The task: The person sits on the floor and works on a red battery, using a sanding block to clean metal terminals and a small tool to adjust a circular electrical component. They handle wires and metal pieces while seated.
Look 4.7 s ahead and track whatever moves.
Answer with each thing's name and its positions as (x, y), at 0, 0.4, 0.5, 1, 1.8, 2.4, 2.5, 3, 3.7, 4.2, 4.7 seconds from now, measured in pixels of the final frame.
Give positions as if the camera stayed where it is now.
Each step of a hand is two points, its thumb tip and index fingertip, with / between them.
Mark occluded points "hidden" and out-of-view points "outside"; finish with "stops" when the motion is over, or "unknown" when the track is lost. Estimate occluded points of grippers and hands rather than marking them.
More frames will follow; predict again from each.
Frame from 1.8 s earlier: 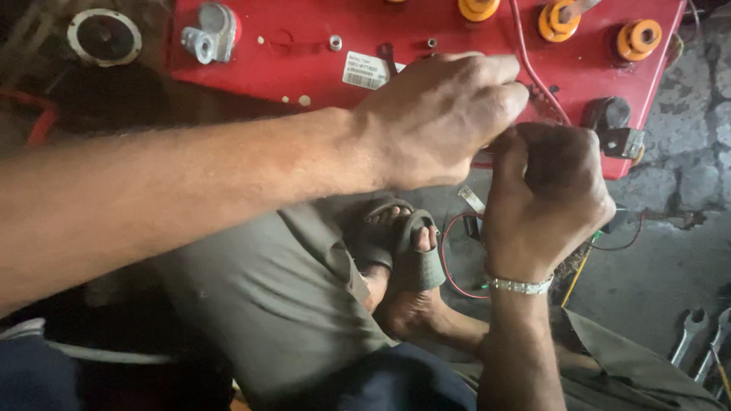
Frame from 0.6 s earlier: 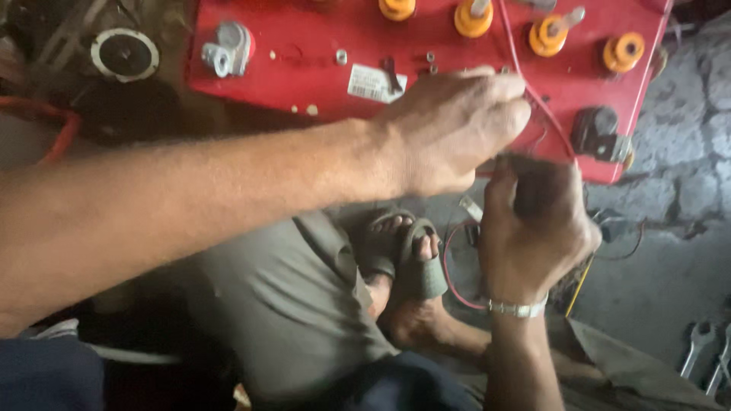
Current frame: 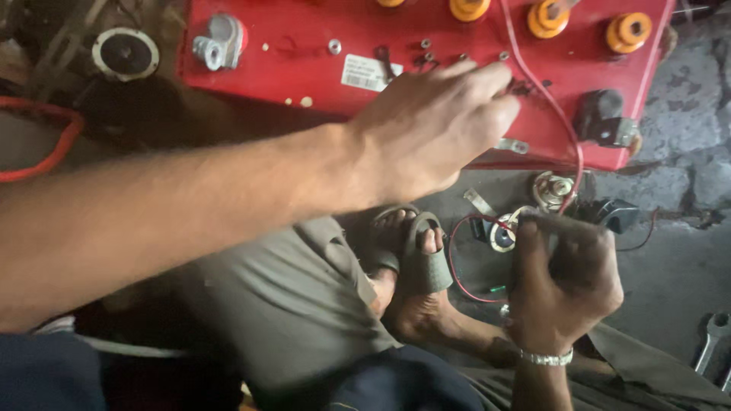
dark sanding block: (523, 245) (509, 292) (501, 292) (506, 287) (513, 285) (602, 352) (589, 348) (577, 331) (564, 311) (559, 313) (563, 319)
bent silver metal bracket: (506, 146) (460, 118) (455, 115) (454, 114) (461, 113) stops
left hand: (474, 135)/(505, 109) (479, 124)/(477, 109) (484, 117)/(476, 105) (487, 120)/(467, 104) (496, 129)/(529, 110) (510, 140)/(533, 125) (529, 145)/(555, 126) (479, 148)/(485, 133) (490, 246)/(488, 240) (443, 209)/(441, 203) (519, 248)/(525, 228)
right hand: (526, 227)/(541, 228) (514, 275)/(525, 273) (506, 277)/(517, 275) (508, 272)/(519, 269) (514, 285)/(527, 281) (612, 343)/(621, 344) (599, 327)/(608, 328) (557, 277)/(563, 281) (573, 301)/(577, 304) (567, 301)/(570, 305) (574, 310)/(575, 313)

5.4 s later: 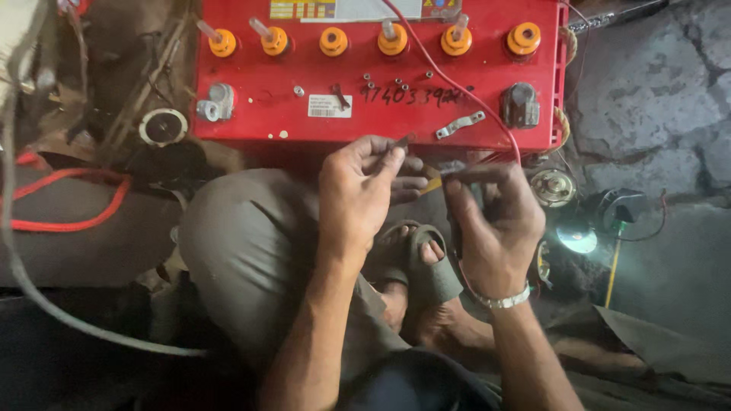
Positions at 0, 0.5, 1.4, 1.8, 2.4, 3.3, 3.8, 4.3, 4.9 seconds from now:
dark sanding block: (450, 200) (403, 142) (389, 149) (387, 150) (384, 156) (384, 149) stops
left hand: (395, 148)/(404, 148) (384, 138)/(395, 152) (383, 144)/(391, 155) stops
right hand: (451, 185)/(459, 179) (411, 127)/(417, 119) (387, 133)/(390, 132) (389, 131)/(386, 125) (384, 138)/(378, 129) (383, 133)/(381, 128) (387, 131)/(378, 122) (389, 135)/(380, 126) (400, 114)/(399, 111)

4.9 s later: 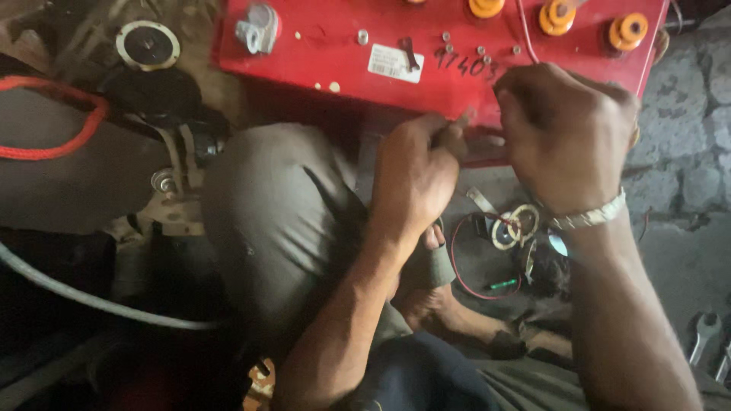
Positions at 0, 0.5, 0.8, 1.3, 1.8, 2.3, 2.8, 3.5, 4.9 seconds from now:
dark sanding block: (471, 127) (475, 130) (568, 124) (593, 196) (590, 213) (552, 147) (491, 92) (488, 77) (481, 250)
small flat metal contact strip: (465, 119) (467, 122) (468, 125) (489, 155) (477, 127) (468, 104) (469, 99) (470, 87) (490, 220)
left hand: (459, 121)/(455, 136) (456, 130)/(455, 135) (461, 136)/(459, 152) (484, 149)/(465, 167) (476, 118)/(471, 125) (457, 112)/(452, 96) (467, 95)/(437, 108) (468, 91)/(431, 110) (482, 213)/(482, 207)
right hand: (504, 97)/(503, 93) (488, 108)/(487, 104) (570, 113)/(574, 108) (569, 183)/(577, 173) (555, 186)/(563, 173) (533, 125)/(538, 114) (495, 100)/(498, 91) (491, 87)/(494, 87) (473, 236)/(484, 224)

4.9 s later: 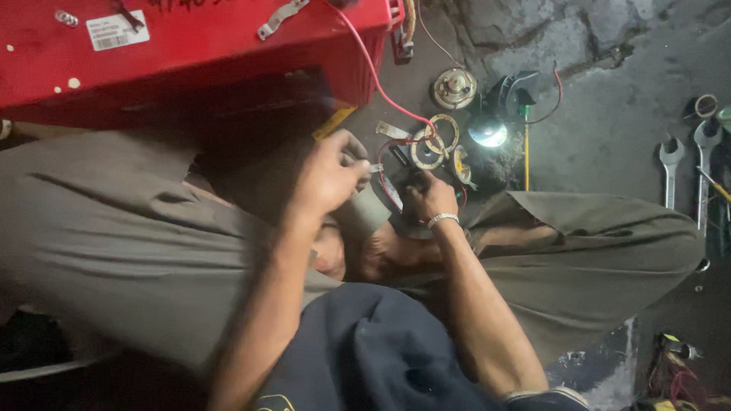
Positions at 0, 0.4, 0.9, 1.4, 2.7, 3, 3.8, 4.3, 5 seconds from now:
small flat metal contact strip: (375, 168) (376, 139) hidden hidden hidden hidden hidden hidden hidden
round metal horn housing with yellow insert: (461, 167) (461, 159) (463, 153) (438, 196) hidden (367, 252) (408, 225) (407, 236) (402, 238)
black test wire with red tip: (559, 82) (559, 82) (559, 82) (559, 82) (513, 112) (510, 126) (490, 222) (421, 251) (429, 254)
left hand: (363, 164)/(361, 159) (370, 142)/(368, 143) (369, 135)/(369, 134) (425, 192)/(431, 178) (422, 110)/(467, 115) (392, 148)/(441, 157) (381, 182)/(423, 190) (379, 191)/(419, 201) (373, 196)/(418, 199)
right hand: (411, 189)/(419, 173) (455, 170)/(471, 166) (456, 168)/(465, 167) (431, 217)/(438, 215) (488, 119)/(511, 119) (484, 113)/(497, 110) (521, 251)/(527, 241) (453, 271)/(457, 259) (453, 267)/(454, 253)

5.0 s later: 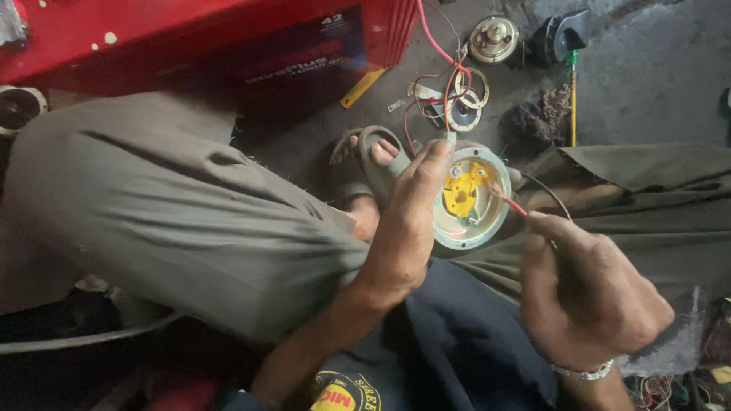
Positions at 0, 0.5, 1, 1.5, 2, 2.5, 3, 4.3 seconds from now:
round metal horn housing with yellow insert: (467, 198) (465, 197) (461, 201) (463, 201) (473, 199) (473, 203) (475, 204) (482, 209)
black test wire with red tip: (514, 205) (497, 201) (485, 203) (489, 207) (505, 206) (499, 211) (509, 212) (515, 209)
left hand: (434, 153)/(480, 154) (430, 154)/(470, 154) (428, 154)/(469, 159) (427, 157)/(465, 159) (445, 193)/(455, 147) (446, 185)/(462, 152) (446, 188)/(462, 153) (455, 154)/(500, 172)
right hand: (529, 224)/(533, 207) (528, 229)/(533, 207) (516, 228)/(517, 211) (515, 232)/(517, 211) (533, 228)/(538, 213) (529, 230)/(534, 213) (537, 232)/(539, 217) (554, 228)/(556, 206)

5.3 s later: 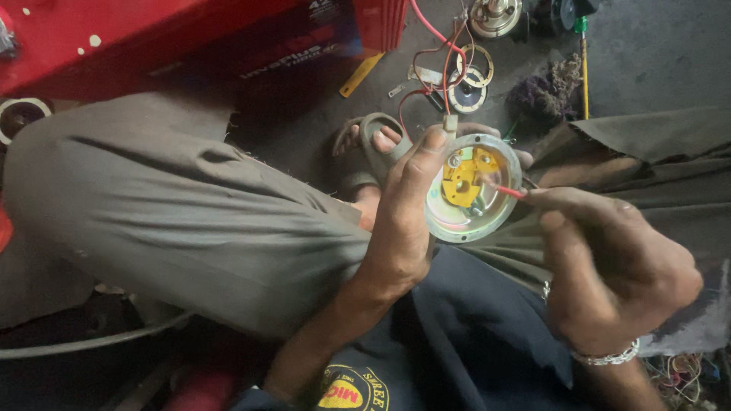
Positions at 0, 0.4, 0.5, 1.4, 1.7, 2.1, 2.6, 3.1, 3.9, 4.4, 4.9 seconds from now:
round metal horn housing with yellow insert: (472, 188) (470, 189) (470, 190) (473, 186) (474, 188) (470, 186) (247, 127) (281, 67) (385, 103) (378, 114) (376, 131)
black test wire with red tip: (511, 193) (505, 192) (497, 194) (502, 198) (499, 184) (525, 184) (504, 14) stops
small silver spanner: hidden hidden hidden hidden hidden hidden (521, 68) (480, 72) (424, 76) (373, 74) (377, 105)
left hand: (432, 134)/(492, 143) (430, 134)/(491, 148) (431, 134)/(492, 149) (434, 136)/(483, 137) (435, 137)/(478, 137) (433, 136)/(483, 141) (144, 150)/(244, 77) (196, 63)/(273, 32) (334, 46)/(400, 52) (317, 56)/(380, 58) (327, 79)/(376, 80)
right hand: (556, 210)/(552, 189) (555, 208)/(550, 192) (551, 208)/(546, 195) (546, 214)/(549, 200) (530, 206)/(534, 188) (582, 219)/(579, 202) (663, 69)/(658, 66) (469, 110)/(468, 106) (486, 85)/(478, 75) (427, 111)/(446, 82) (413, 131)/(437, 114)

